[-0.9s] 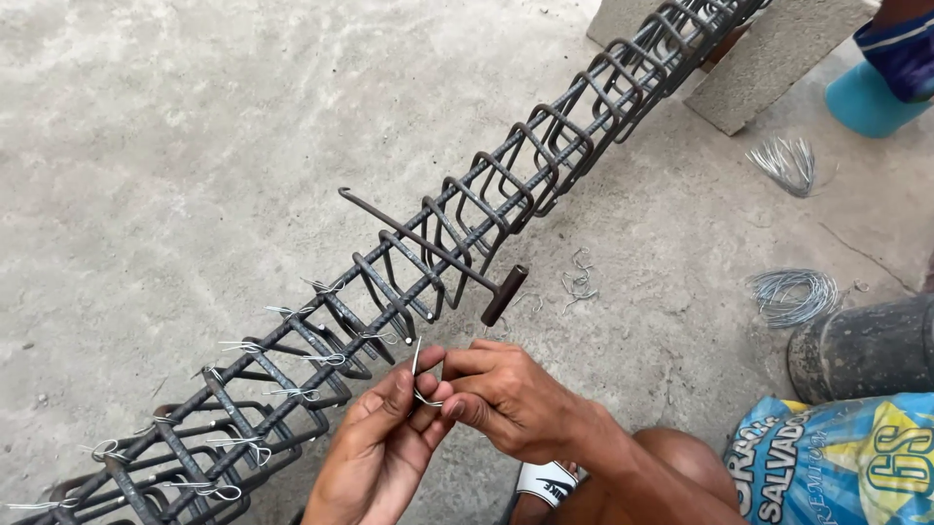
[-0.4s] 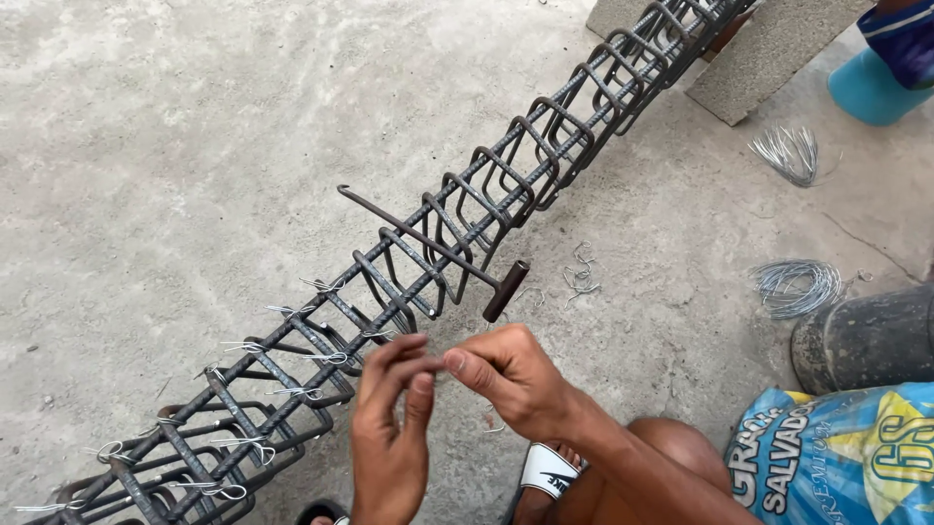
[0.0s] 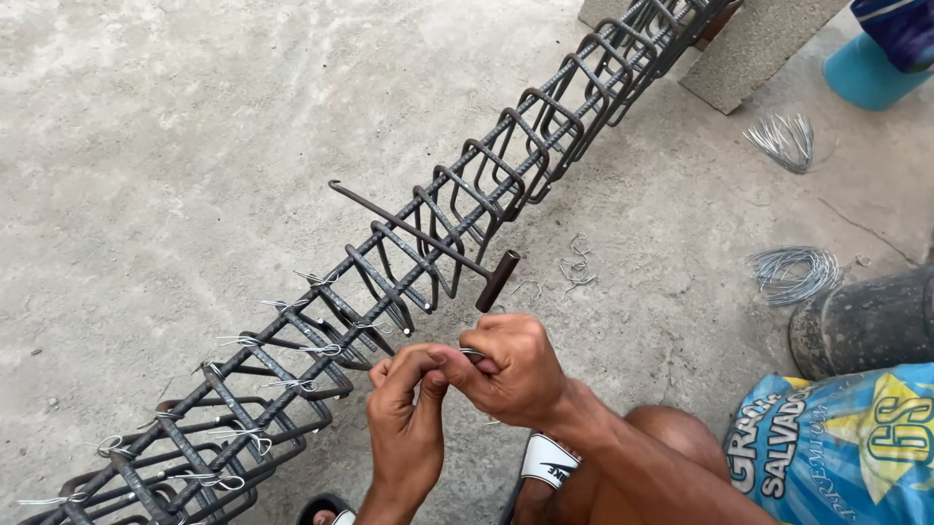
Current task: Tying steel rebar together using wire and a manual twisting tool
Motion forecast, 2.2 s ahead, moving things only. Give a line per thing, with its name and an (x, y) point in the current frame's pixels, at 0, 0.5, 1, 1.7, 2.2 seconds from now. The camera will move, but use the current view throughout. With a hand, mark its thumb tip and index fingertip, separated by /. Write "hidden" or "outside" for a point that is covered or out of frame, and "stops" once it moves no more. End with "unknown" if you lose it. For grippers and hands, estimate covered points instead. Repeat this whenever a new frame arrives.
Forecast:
short piece of silver tie wire: (464, 351) (416, 396) (447, 440) (449, 461) (453, 453)
left hand: (454, 370)/(460, 368) (433, 398)/(429, 440) (430, 426)/(438, 478) (440, 469)/(428, 503) (443, 461)/(428, 488)
right hand: (434, 354)/(486, 387) (432, 399)/(487, 408) (458, 434)/(506, 449) (460, 465)/(507, 481) (461, 456)/(506, 469)

